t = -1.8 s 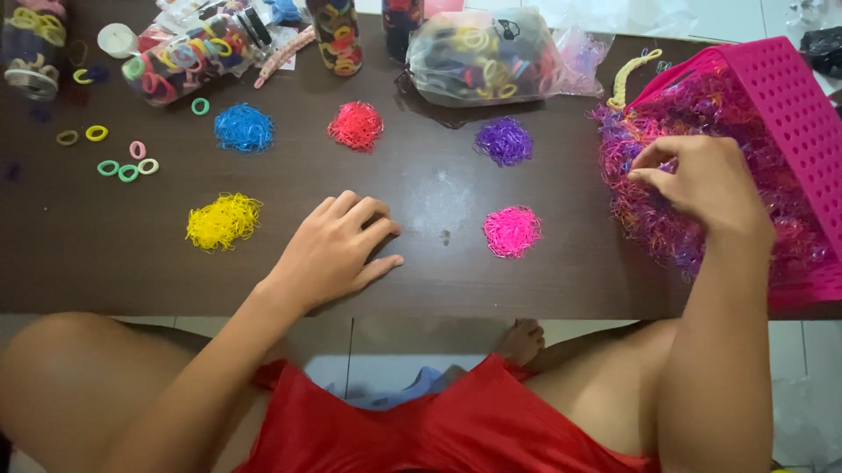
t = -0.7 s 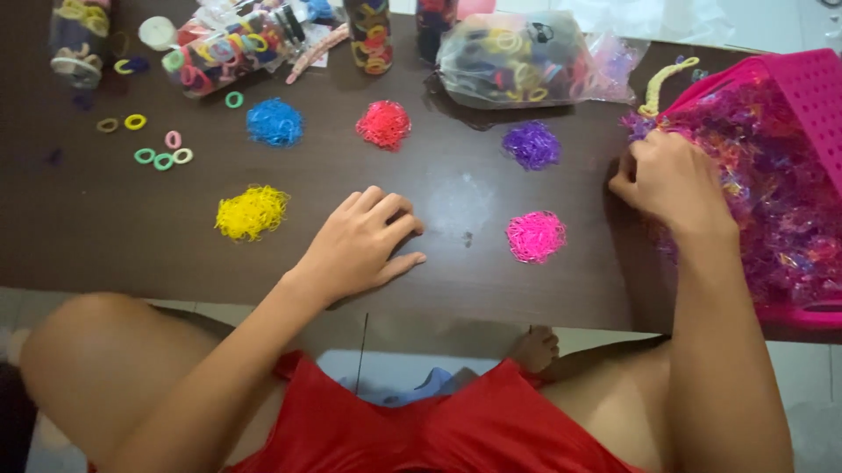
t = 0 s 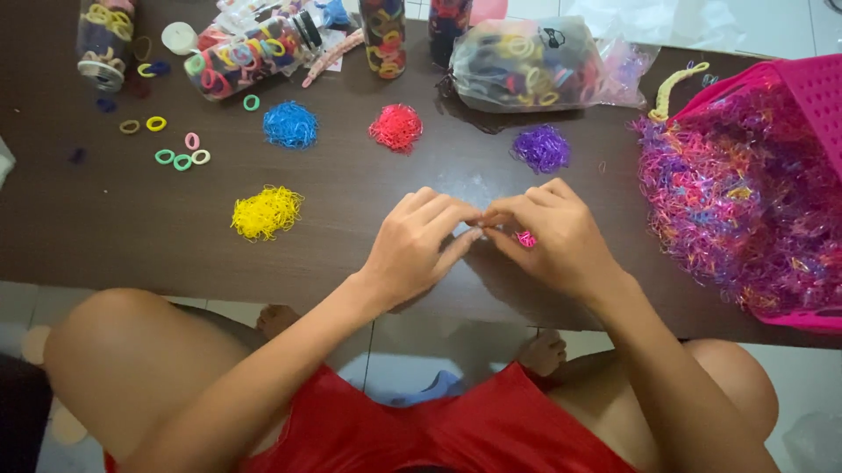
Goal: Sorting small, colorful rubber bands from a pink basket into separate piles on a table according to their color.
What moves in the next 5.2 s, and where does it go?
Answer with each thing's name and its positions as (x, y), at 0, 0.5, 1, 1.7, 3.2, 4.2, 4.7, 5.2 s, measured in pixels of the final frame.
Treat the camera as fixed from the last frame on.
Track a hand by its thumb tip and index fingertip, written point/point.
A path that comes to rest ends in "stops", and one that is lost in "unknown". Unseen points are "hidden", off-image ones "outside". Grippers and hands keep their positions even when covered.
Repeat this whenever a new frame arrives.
small blue rubber band: (479, 225) (445, 192) (287, 114) hidden hidden hidden hidden hidden
small red rubber band: hidden hidden hidden hidden (497, 205) (472, 195) (379, 112) (382, 116)
left hand: (478, 230)/(480, 215) (435, 190)/(441, 190) (277, 117)/(275, 110) (420, 195)/(421, 190) (490, 212)/(493, 197) (466, 200)/(467, 192) (372, 121)/(374, 113) (377, 122)/(383, 110)
right hand: (492, 227)/(485, 211) (494, 225)/(485, 209) (539, 200)/(532, 186) (655, 167)/(653, 149) (501, 209)/(506, 179) (499, 205)/(489, 196) (503, 211)/(498, 196) (504, 213)/(497, 199)

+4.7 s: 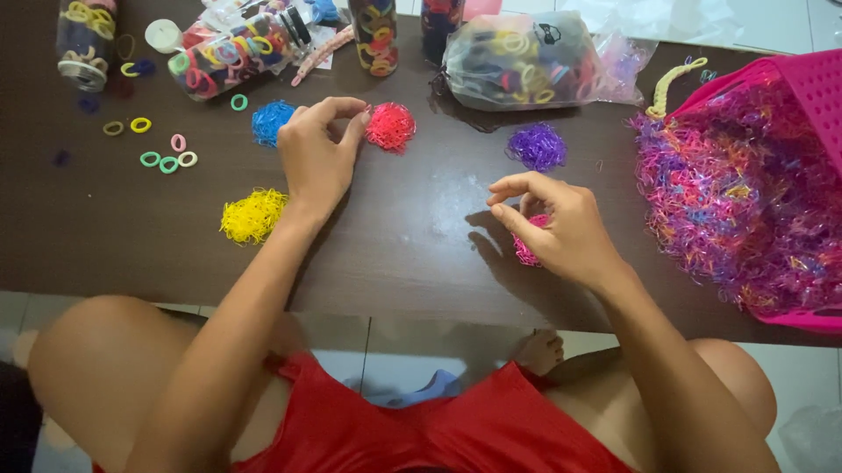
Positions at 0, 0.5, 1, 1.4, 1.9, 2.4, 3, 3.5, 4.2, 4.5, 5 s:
left hand: (362, 118)/(363, 110) (367, 119)/(372, 107) (455, 216)/(455, 202) stops
right hand: (496, 209)/(491, 194) (497, 210)/(490, 197) (639, 158)/(639, 144) (599, 159)/(617, 161) (728, 143)/(721, 126) (657, 181)/(662, 169) (667, 173)/(663, 165) (647, 155)/(642, 141) (629, 160)/(645, 156) (654, 160)/(651, 146) (679, 176)/(674, 165)

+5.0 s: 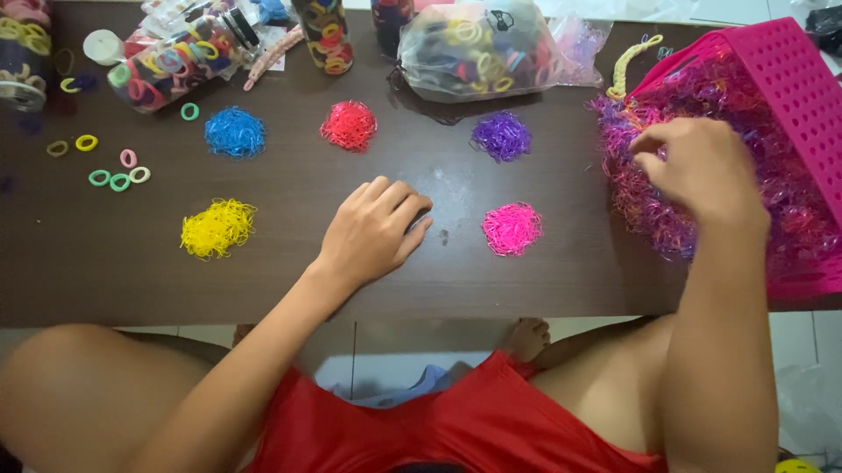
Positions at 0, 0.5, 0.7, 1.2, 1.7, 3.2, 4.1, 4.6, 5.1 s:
right hand: (644, 161)/(639, 151) (630, 194)/(622, 179) (624, 191)/(624, 177) (622, 191)/(629, 181) (620, 165)/(620, 148) (541, 123)/(541, 118) (470, 148)/(481, 121) (475, 136)/(475, 127) (477, 139)/(478, 126)

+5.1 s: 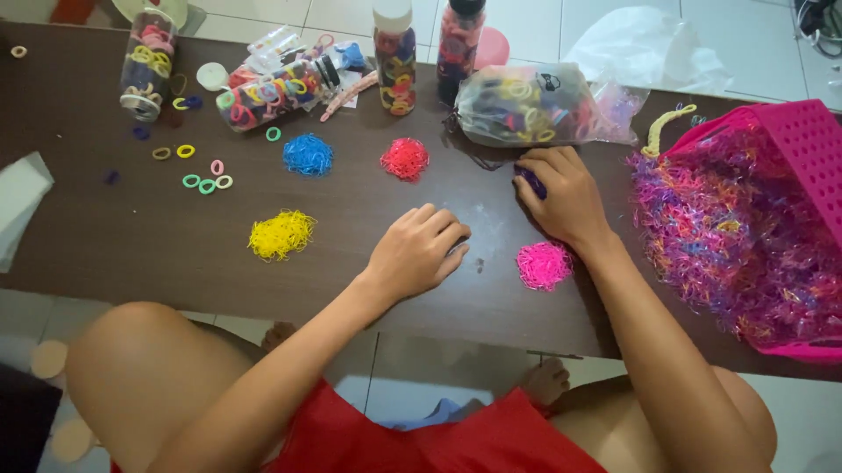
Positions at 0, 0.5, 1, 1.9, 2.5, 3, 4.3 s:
right hand: (518, 177)/(520, 165) (519, 176)/(518, 162) (516, 181)/(518, 166) (541, 195)/(562, 156) (514, 191)/(532, 167) (512, 188)/(522, 168) (518, 181)/(520, 175)

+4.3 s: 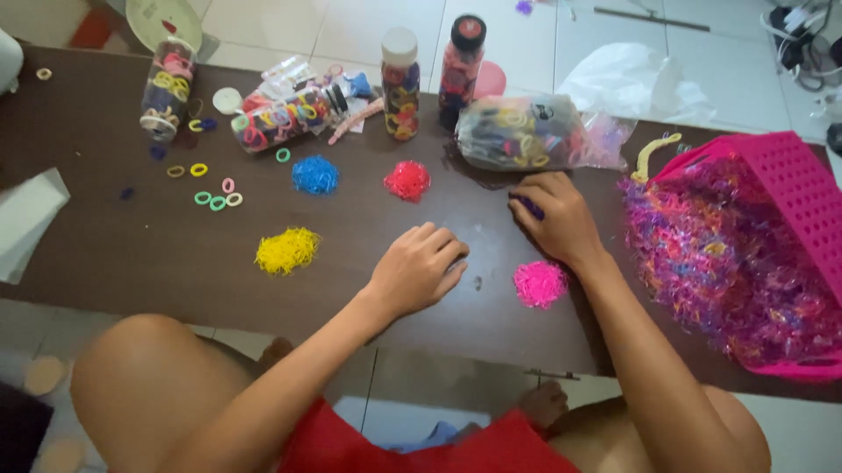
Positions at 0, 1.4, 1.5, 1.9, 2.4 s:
right hand: (512, 199)/(514, 194) (509, 201)/(511, 198) (511, 201)/(512, 199) (515, 200)/(519, 188) (643, 203)/(637, 190)

